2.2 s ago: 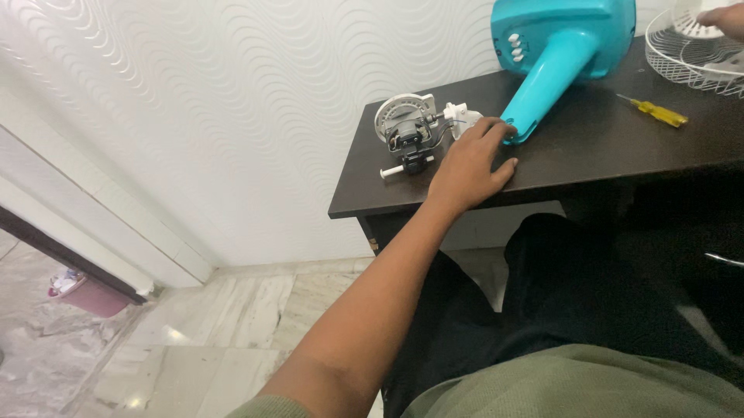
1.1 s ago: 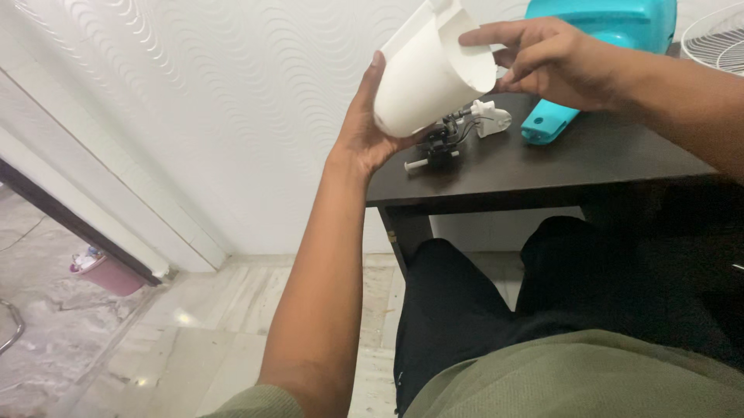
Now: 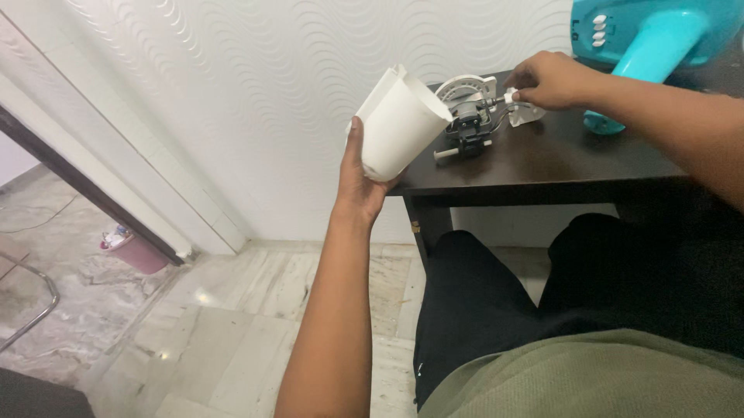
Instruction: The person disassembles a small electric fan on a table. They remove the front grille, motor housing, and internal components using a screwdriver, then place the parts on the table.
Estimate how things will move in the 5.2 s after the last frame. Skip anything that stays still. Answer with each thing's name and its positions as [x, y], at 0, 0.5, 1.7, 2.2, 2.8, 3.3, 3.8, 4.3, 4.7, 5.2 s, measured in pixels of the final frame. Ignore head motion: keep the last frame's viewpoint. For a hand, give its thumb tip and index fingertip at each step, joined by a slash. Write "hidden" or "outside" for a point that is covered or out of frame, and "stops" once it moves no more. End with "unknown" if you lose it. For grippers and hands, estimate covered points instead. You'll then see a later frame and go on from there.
white plastic motor housing: [402, 123] [440, 103] [417, 106] [433, 95] [476, 91] [480, 91] [467, 96] [479, 97] [516, 82] [563, 41]
metal fan motor assembly: [470, 117] [490, 129] [482, 118] [501, 110] [517, 114] stops
white plastic neck bracket: [523, 110] [528, 139] [539, 119] [560, 132] [568, 133] [599, 128] [610, 128] [657, 124] outside outside
left hand: [352, 121]/[374, 120] [389, 96]/[424, 107] [378, 110]/[415, 112] [380, 104]/[411, 98] [414, 106]/[421, 106] [410, 106]/[417, 112] [402, 113]/[416, 114] [410, 110]/[417, 115] [428, 104]/[425, 108] [455, 93]/[427, 93]
right hand: [514, 98]/[513, 83] [526, 113]/[516, 106] [479, 96]/[503, 82] [533, 128]/[557, 78] [551, 156]/[543, 127] [564, 153]/[561, 123] [565, 159]/[559, 127] [592, 153]/[589, 117] outside outside

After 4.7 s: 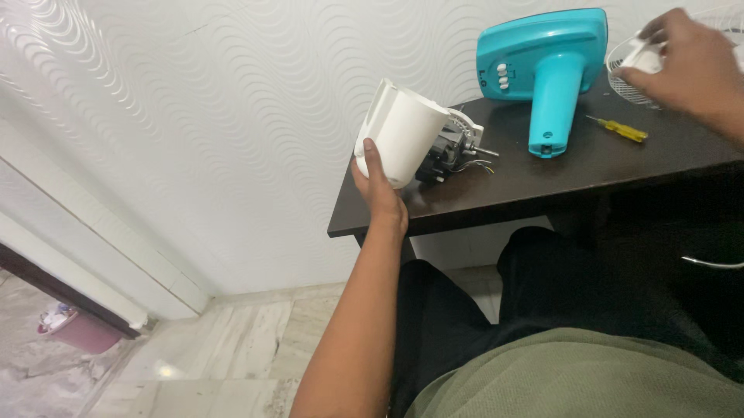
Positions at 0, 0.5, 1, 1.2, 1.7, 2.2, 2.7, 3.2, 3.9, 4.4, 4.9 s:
white plastic motor housing: [402, 132] [410, 111] outside outside [721, 30] [664, 56] stops
metal fan motor assembly: [449, 146] [449, 146] [449, 146] [449, 146] [449, 146] [449, 146] [443, 145] [436, 144] [441, 139] [426, 143] [433, 138]
white plastic neck bracket: [642, 59] [636, 74] stops
left hand: [364, 142]/[365, 144] [383, 132]/[363, 132] [554, 48]/[490, 45] [527, 72]/[486, 46] [428, 124]/[399, 103] [401, 154]/[398, 163] [437, 177]/[438, 175] [422, 161]/[383, 127] [445, 191]/[409, 125] [426, 165]/[398, 130] [425, 166]/[390, 132]
right hand: [620, 78]/[656, 39] [645, 55]/[661, 38] [623, 34]/[623, 17] outside [727, 63]/[727, 34] [511, 147]/[503, 133] [457, 184]/[461, 121] [455, 164]/[456, 124] [475, 120]/[471, 132] [468, 126]/[459, 143] [474, 128]/[468, 148]

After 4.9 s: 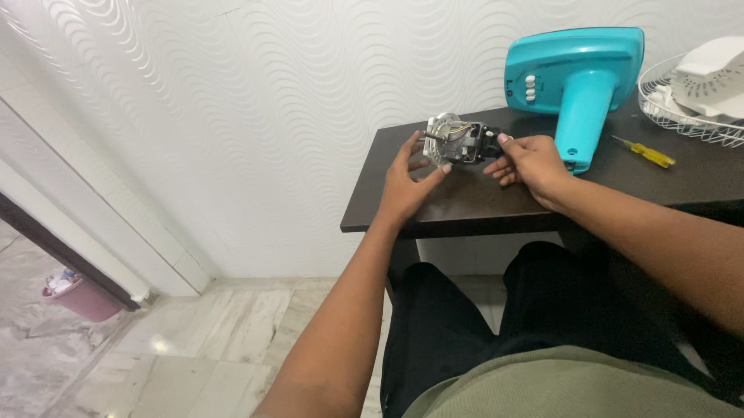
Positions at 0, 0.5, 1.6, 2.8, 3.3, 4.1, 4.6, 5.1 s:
small white round crank disc: outside outside outside outside outside [648, 127] [558, 122] [509, 146]
left hand: [448, 169]/[415, 132] [455, 193]/[426, 126] [450, 173]/[443, 106] [462, 170]/[459, 126] [438, 152]/[457, 121] [434, 164]/[455, 120] [451, 139]/[440, 112] [451, 153]/[438, 118]
right hand: [501, 136]/[492, 156] [502, 138]/[493, 154] [499, 131]/[510, 107] [543, 151]/[535, 116] outside [741, 70]/outside [574, 116]/[565, 122] [521, 143]/[511, 148]

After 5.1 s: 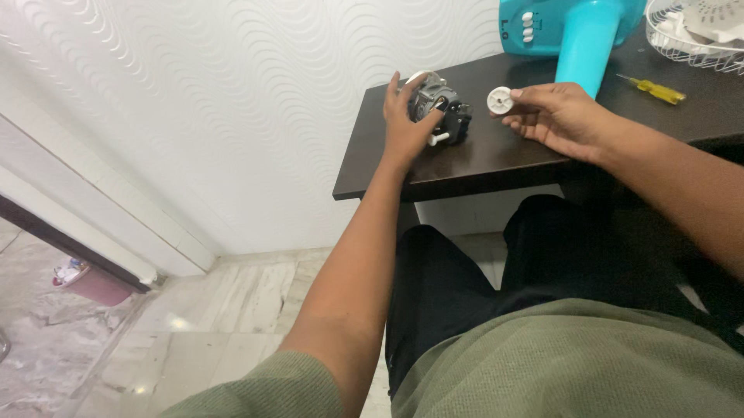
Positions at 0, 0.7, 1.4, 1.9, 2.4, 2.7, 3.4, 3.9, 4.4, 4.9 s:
metal fan motor assembly: [436, 107] [438, 105] [428, 98] [444, 92] [445, 100] [443, 106] [415, 112] [412, 108] [436, 99] [430, 101]
small white round crank disc: [500, 100] [498, 103] [500, 100] [494, 83] [482, 70] [483, 74] [486, 102] [485, 88] [468, 83] [467, 90]
left hand: [441, 113]/[425, 76] [466, 138]/[425, 83] [463, 109]/[392, 83] [484, 91]/[401, 94] [462, 119]/[416, 94] [462, 133]/[422, 84] [438, 139]/[393, 82] [435, 131]/[387, 84] [454, 113]/[429, 87] [451, 118]/[419, 91]
right hand: [513, 96]/[503, 103] [511, 97]/[502, 104] [513, 97]/[503, 100] [506, 78]/[490, 82] [493, 61]/[484, 70] [496, 65]/[484, 74] [492, 89]/[492, 106] [495, 78]/[490, 92] [474, 93]/[475, 76] [475, 100]/[471, 88]

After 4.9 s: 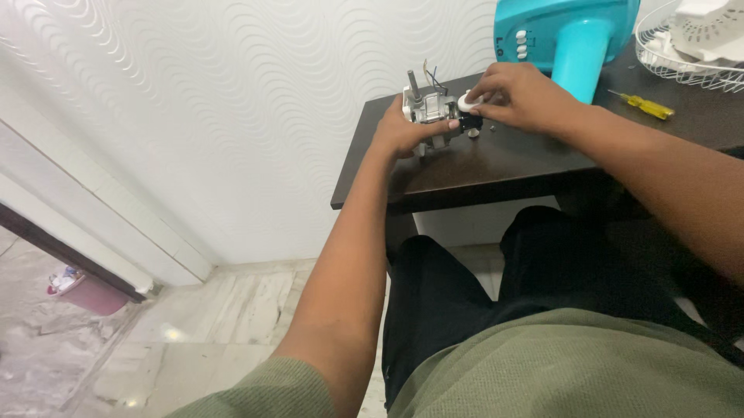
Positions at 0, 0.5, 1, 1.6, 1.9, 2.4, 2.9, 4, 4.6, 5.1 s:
metal fan motor assembly: [432, 111] [428, 112] [427, 112] [419, 113] [418, 110] [426, 110] [441, 113] [435, 106] [433, 112] [435, 115]
small white round crank disc: [468, 102] [463, 105] [464, 101] [455, 103] [452, 100] [460, 102] [473, 111] [469, 101] [467, 95] [466, 95]
small metal screw: [492, 128] [492, 128] [492, 128] [492, 128] [495, 126] [482, 92] [476, 110] [466, 96] hidden hidden
left hand: [453, 129]/[422, 102] [453, 129]/[416, 104] [451, 132]/[410, 103] [443, 133]/[397, 103] [441, 126]/[401, 101] [452, 133]/[393, 96] [465, 138]/[405, 89] [462, 129]/[404, 95] [450, 118]/[428, 99] [453, 115]/[437, 104]
right hand: [476, 111]/[472, 100] [474, 113]/[467, 105] [460, 119]/[469, 95] [504, 112]/[497, 88] [500, 130]/[496, 121] [487, 96]/[489, 90] [485, 111]/[485, 105] [473, 97]/[470, 91] [469, 104]/[467, 86] [466, 101]/[468, 86]

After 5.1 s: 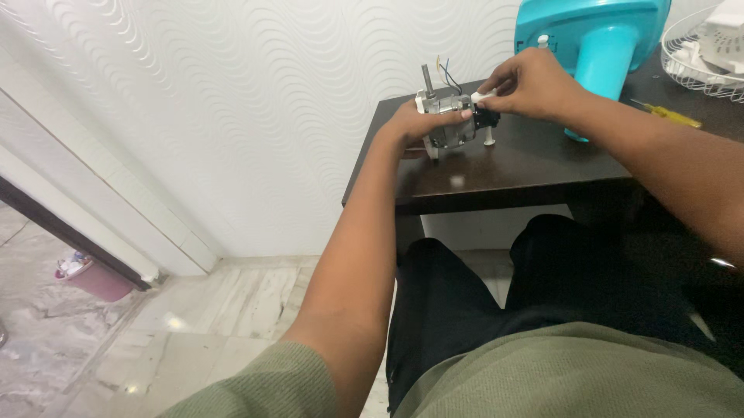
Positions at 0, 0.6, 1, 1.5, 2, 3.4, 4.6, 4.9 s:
metal fan motor assembly: [450, 116] [448, 113] [447, 114] [456, 113] [460, 115] [456, 116] [457, 116] [465, 112]
yellow-handled screwdriver: [672, 116] [672, 116] [672, 116] [672, 116] [672, 116] hidden [656, 117] [673, 83]
left hand: [469, 117]/[452, 105] [470, 123]/[439, 112] [466, 122]/[439, 113] [474, 101]/[436, 68] [493, 102]/[465, 90] [490, 102]/[467, 94] [491, 107]/[470, 96] [500, 109]/[476, 93]
right hand: [483, 104]/[485, 88] [485, 111]/[480, 84] [476, 127]/[489, 79] [483, 119]/[491, 83] [484, 120]/[494, 83] [490, 89]/[483, 81] [644, 118]/[679, 103] [666, 92]/[696, 92]

